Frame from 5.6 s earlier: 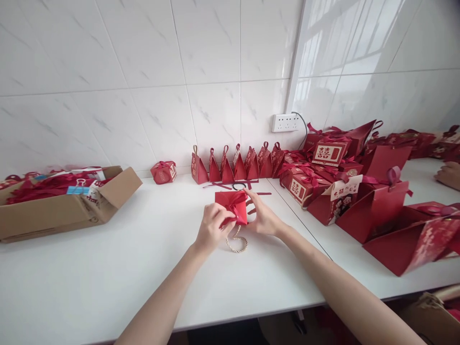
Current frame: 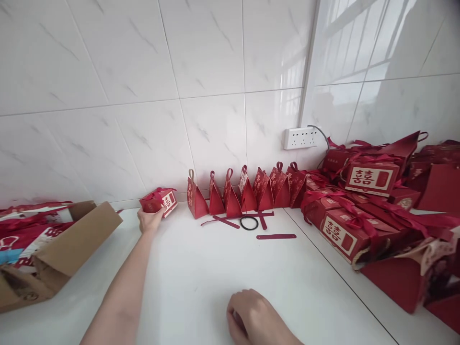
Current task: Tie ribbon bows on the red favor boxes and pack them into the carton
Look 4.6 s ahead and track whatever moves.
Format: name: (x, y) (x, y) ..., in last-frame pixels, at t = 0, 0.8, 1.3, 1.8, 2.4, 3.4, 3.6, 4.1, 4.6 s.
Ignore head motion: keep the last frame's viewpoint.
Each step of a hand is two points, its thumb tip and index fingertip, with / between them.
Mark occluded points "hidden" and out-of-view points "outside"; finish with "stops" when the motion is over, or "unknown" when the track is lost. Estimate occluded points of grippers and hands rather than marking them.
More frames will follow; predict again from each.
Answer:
red faceted favor box with gold characters and ribbon bow: (159, 202) (240, 286) (237, 279) (231, 278) (228, 278) (233, 293) (234, 292) (240, 299) (240, 307)
left hand: (163, 208)/(142, 207) (239, 324)/(217, 249) (235, 294)/(215, 249) (226, 285)/(211, 250) (225, 288)/(210, 250) (238, 293)/(213, 254) (238, 293)/(214, 255) (244, 306)/(215, 259) (244, 305)/(217, 266)
right hand: (236, 317)/(236, 326) (264, 276)/(256, 255) (254, 288)/(254, 263) (253, 291)/(266, 299) (252, 293)/(265, 301) (257, 288)/(263, 292) (258, 286)/(265, 293) (257, 296)/(268, 298) (257, 297)/(268, 302)

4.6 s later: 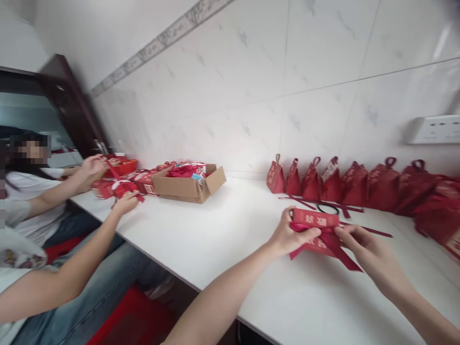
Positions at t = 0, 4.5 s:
red faceted favor box with gold characters and ribbon bow: (315, 233) (316, 222)
left hand: (319, 232)/(298, 210) (306, 210)/(294, 207)
right hand: (333, 226)/(340, 239) outside

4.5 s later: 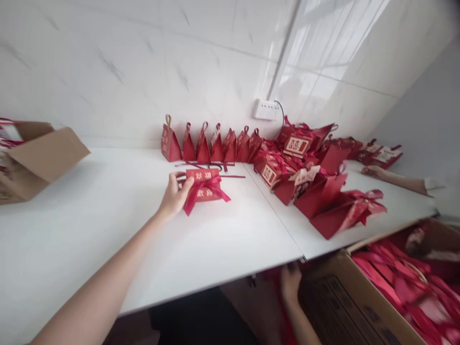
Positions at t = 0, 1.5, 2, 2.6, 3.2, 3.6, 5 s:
red faceted favor box with gold characters and ribbon bow: (203, 185) (205, 190) (204, 189) (208, 191) stops
left hand: (194, 176)/(185, 176) (193, 181)/(188, 178) (181, 206)/(184, 207) (195, 183)/(189, 181) (196, 183)/(190, 180) (196, 183)/(190, 180) outside
right hand: (278, 250)/(276, 247) (119, 300)/(116, 281) (53, 266)/(67, 294) unknown

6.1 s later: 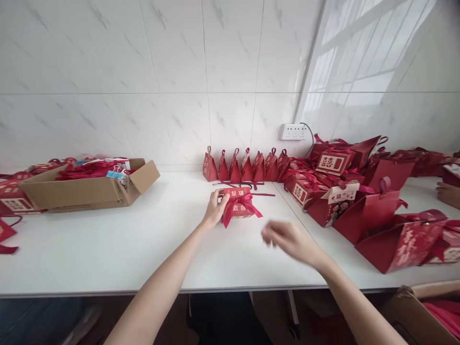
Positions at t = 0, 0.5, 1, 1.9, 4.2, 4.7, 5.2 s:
red faceted favor box with gold characters and ribbon bow: (238, 203) (240, 200) (241, 203) (261, 188) hidden hidden hidden
left hand: (229, 193)/(229, 192) (229, 193)/(225, 200) (229, 191)/(226, 201) (220, 190)/(221, 201) unknown
right hand: (269, 261)/(271, 274) (246, 192)/(256, 202) (251, 189)/(252, 200) (270, 184)/(252, 188) unknown

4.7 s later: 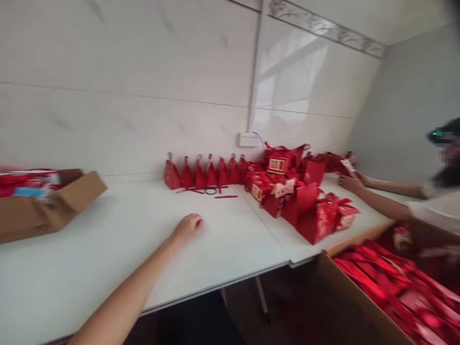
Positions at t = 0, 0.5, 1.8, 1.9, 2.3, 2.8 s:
small red wedding candy packet: hidden outside (260, 326) (265, 313) (266, 278) (264, 279)
left hand: (203, 221)/(201, 229) (200, 227)/(202, 232) (247, 285)/(236, 306) (253, 277)/(244, 300) (250, 268)/(246, 296) (245, 265)/(241, 294)

